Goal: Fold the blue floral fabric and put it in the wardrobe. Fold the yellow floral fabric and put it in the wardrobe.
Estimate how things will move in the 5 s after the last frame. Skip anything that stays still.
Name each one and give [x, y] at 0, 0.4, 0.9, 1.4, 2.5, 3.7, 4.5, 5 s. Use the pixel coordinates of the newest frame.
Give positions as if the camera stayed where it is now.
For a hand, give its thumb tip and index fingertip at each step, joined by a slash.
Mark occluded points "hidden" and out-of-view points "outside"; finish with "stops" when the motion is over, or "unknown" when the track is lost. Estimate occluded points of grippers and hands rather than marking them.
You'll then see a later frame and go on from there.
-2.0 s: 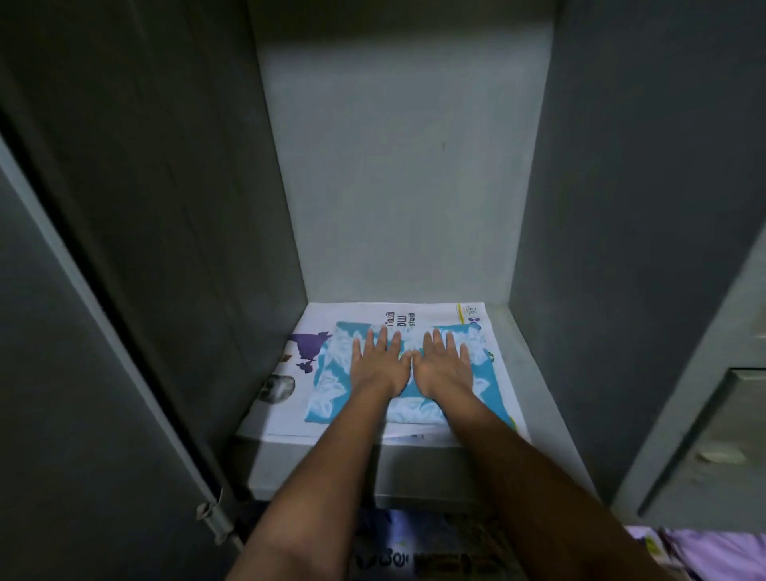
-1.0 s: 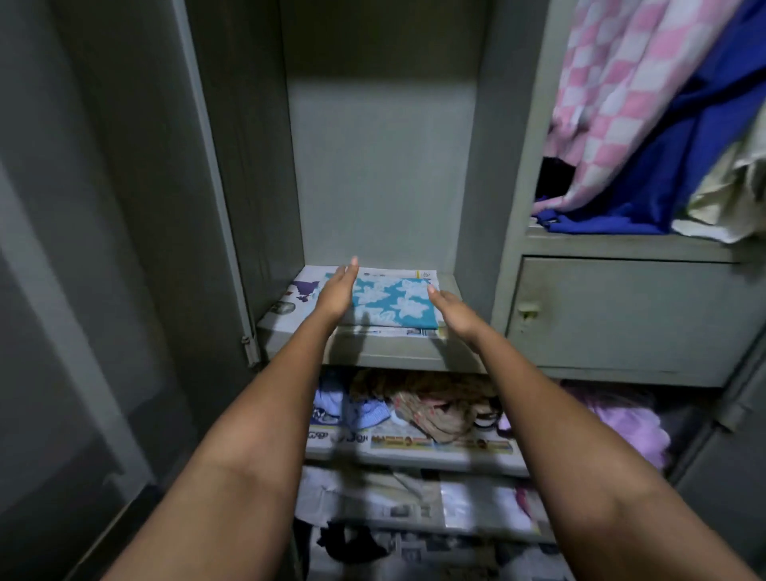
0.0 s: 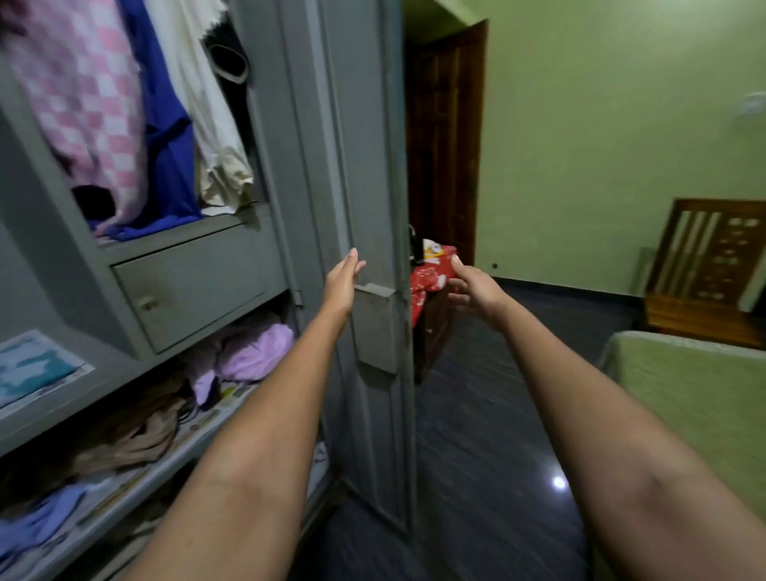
left hand: [357, 256]/[356, 260] [478, 243]/[476, 250] [518, 200]/[513, 209] [535, 183]/[529, 191] [687, 146]/[692, 151] outside outside outside
right hand: [447, 256]/[440, 268] [607, 268]/[613, 279] [608, 219]/[616, 231] [604, 198]/[612, 207] [755, 157]/outside outside outside outside

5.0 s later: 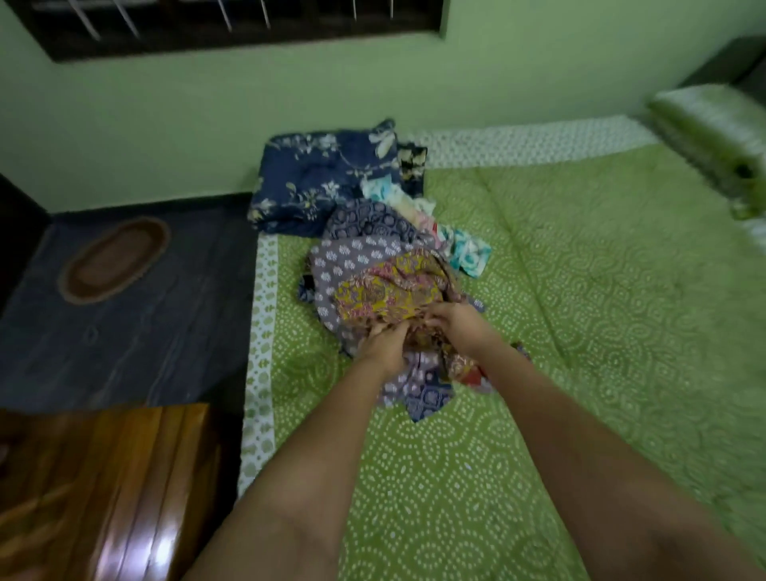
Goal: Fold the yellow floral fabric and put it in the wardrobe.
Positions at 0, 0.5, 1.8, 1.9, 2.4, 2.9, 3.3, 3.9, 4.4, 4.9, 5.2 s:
yellow floral fabric: [401, 305] [476, 327] [458, 319] [480, 296] [495, 306] [490, 326] [499, 283] [510, 319] [497, 299] [453, 374] [428, 367]
left hand: [401, 358]/[407, 320] [412, 220]/[417, 229] [569, 29]/[567, 112] outside/[579, 224] [415, 13]/[555, 70] outside/[522, 53] [503, 220]/[414, 256] [360, 202]/[387, 251] [465, 289]/[486, 353] [247, 326]/[279, 345] [140, 276]/[195, 316]
right hand: [430, 321]/[426, 325] outside/[755, 135] outside unknown

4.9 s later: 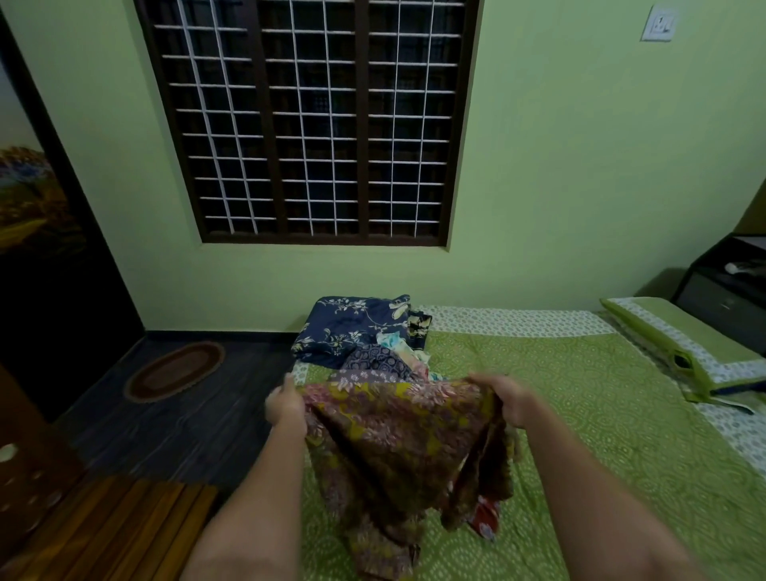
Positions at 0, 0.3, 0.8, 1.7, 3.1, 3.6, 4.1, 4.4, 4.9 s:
yellow floral fabric: [401, 449] [383, 435] [371, 374] [395, 422] [454, 324] [483, 328] [424, 311] [391, 315] [376, 378]
left hand: [291, 379]/[301, 396] [260, 345]/[274, 366] [228, 273]/[238, 280] [304, 343]/[303, 350] [459, 156]/[466, 153] [474, 170]/[482, 161] [401, 160]/[404, 165] [354, 189]/[351, 196] [386, 235]/[384, 239]
right hand: [465, 383]/[468, 397] [488, 335]/[481, 340] [513, 257]/[502, 266] [510, 341]/[509, 347] [449, 164]/[453, 158] [462, 173]/[472, 164] [439, 230]/[442, 236] [450, 271]/[482, 275] [418, 332]/[441, 304]

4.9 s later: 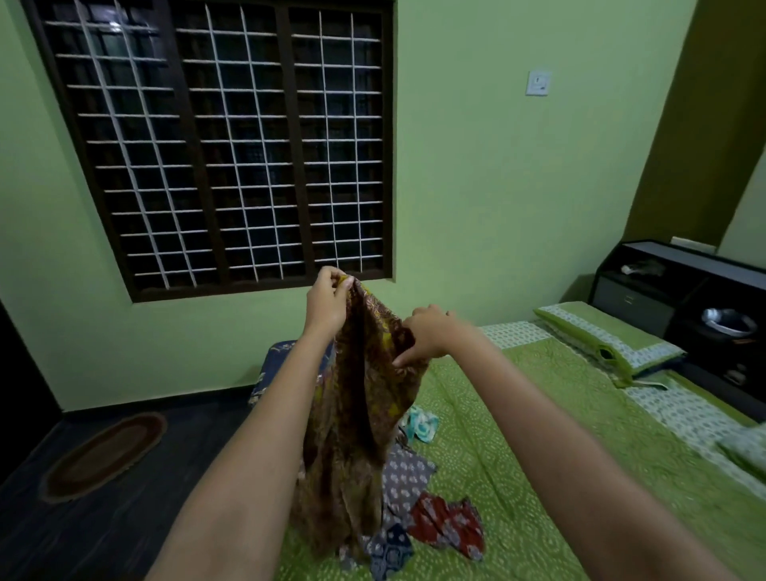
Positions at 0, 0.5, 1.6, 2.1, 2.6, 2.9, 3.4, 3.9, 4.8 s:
yellow floral fabric: [356, 413] [379, 434] [636, 555] outside [627, 415] [611, 364] [567, 485] [567, 490] outside
left hand: [347, 277]/[345, 280] [351, 298]/[347, 301] [535, 412]/[525, 411] [627, 400]/[625, 396] [577, 333]/[573, 334] [575, 384]/[575, 377] outside/[557, 575] outside [592, 554]/[580, 532]
right hand: [389, 363]/[405, 334] [400, 391]/[419, 386] [729, 468]/outside outside [698, 338]/[688, 339] [672, 380]/[669, 380] outside outside [587, 547]/[580, 526]

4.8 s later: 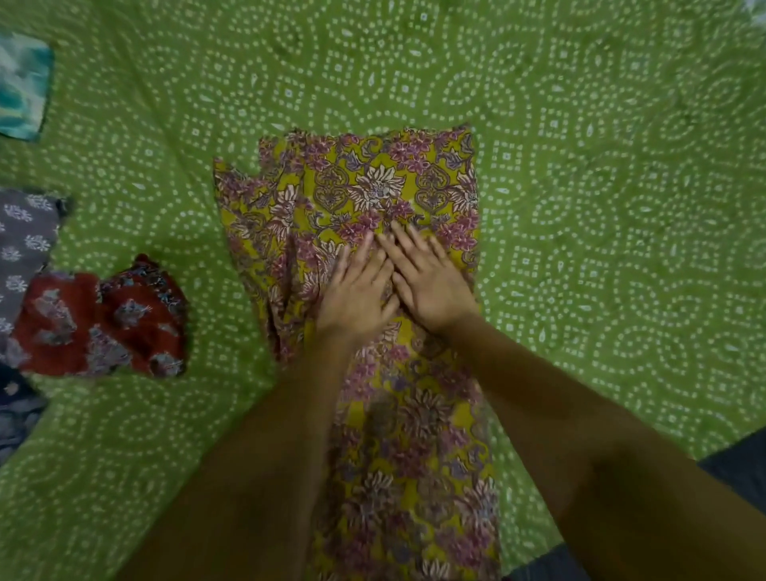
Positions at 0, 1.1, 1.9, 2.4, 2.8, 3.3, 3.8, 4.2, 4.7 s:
yellow floral fabric: [395, 347] [378, 338] [382, 340] [368, 333] [365, 306] [372, 300] [351, 311] [321, 335] [316, 343]
left hand: [401, 283]/[390, 242] [379, 547]/[355, 491] [260, 264]/[229, 265] [231, 270]/[250, 251] [258, 281]/[227, 247] [267, 266]/[233, 219] [115, 293]/[145, 293] [59, 410]/[55, 410] [123, 311]/[189, 323]
right hand: [396, 270]/[391, 233] [430, 491]/[447, 442] unknown

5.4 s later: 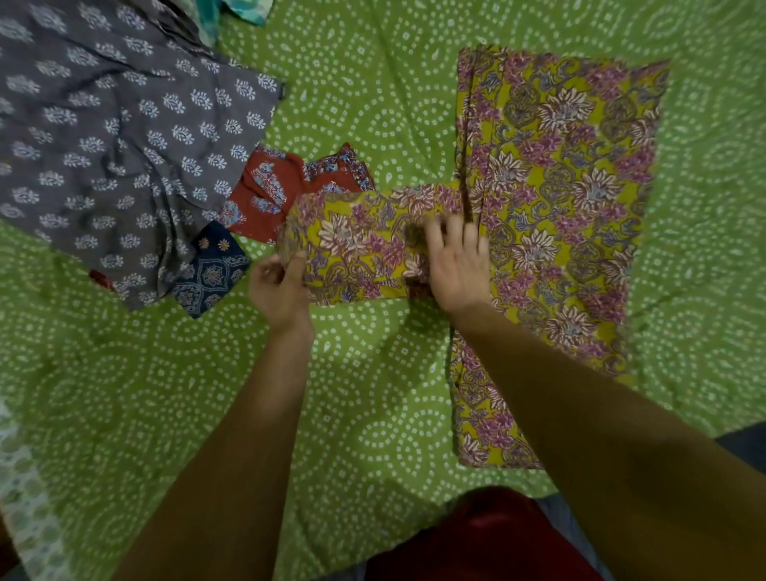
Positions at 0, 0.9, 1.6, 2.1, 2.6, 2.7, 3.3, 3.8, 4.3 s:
yellow floral fabric: [533, 252] [535, 257] [564, 266] [550, 265] [543, 256] [543, 255] [549, 253] [537, 257] [559, 201]
left hand: [299, 253]/[281, 261] [320, 261]/[297, 288] [604, 349]/[595, 312] [529, 294]/[491, 239] [513, 172]/[468, 150] [510, 167]/[476, 135] [525, 306]/[518, 271] [446, 375]/[510, 362] [481, 241]/[477, 275]
right hand: [449, 249]/[437, 224] [477, 264]/[501, 265] [657, 295]/[590, 289] [600, 313]/[584, 320] [594, 295]/[579, 309] [591, 297]/[581, 312] [609, 279]/[591, 282] [619, 379]/[579, 361] [626, 244]/[602, 263]

